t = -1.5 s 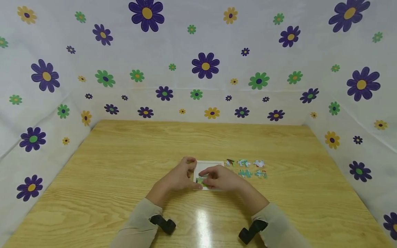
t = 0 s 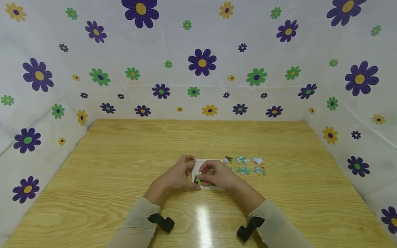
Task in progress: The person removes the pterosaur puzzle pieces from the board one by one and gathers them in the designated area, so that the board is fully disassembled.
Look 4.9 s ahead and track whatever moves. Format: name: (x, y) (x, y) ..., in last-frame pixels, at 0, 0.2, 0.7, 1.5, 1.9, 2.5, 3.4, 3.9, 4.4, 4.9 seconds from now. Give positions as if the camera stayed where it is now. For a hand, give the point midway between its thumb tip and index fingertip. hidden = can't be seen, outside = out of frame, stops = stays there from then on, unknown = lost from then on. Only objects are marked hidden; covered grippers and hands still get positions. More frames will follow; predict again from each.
green puzzle piece with dark purple patch: (198, 180) (199, 178) (199, 179) (227, 176) (229, 182) (229, 182) hidden hidden hidden (231, 182)
green puzzle piece with pale blue tabs: hidden hidden hidden (206, 181) (206, 181) (206, 181) (206, 181) (206, 181) (211, 179) (233, 177)
right hand: (200, 173) (199, 172) (202, 173) (228, 174) (230, 178) (229, 179) (209, 181) (211, 180) (215, 175) (235, 177)

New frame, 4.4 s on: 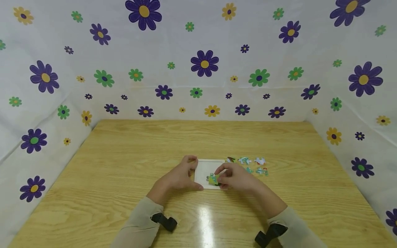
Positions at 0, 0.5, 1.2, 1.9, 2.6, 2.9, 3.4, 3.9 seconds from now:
green puzzle piece with pale blue tabs: (213, 179) (235, 178) (248, 182) (247, 182) hidden hidden hidden hidden
green leafy corner puzzle piece: (219, 181) (219, 181) (219, 181) (219, 181) (219, 180) (221, 179) (225, 180) (238, 174)
right hand: (217, 175) (237, 177) (249, 179) (246, 178) (219, 176) (219, 178) (228, 175) (242, 171)

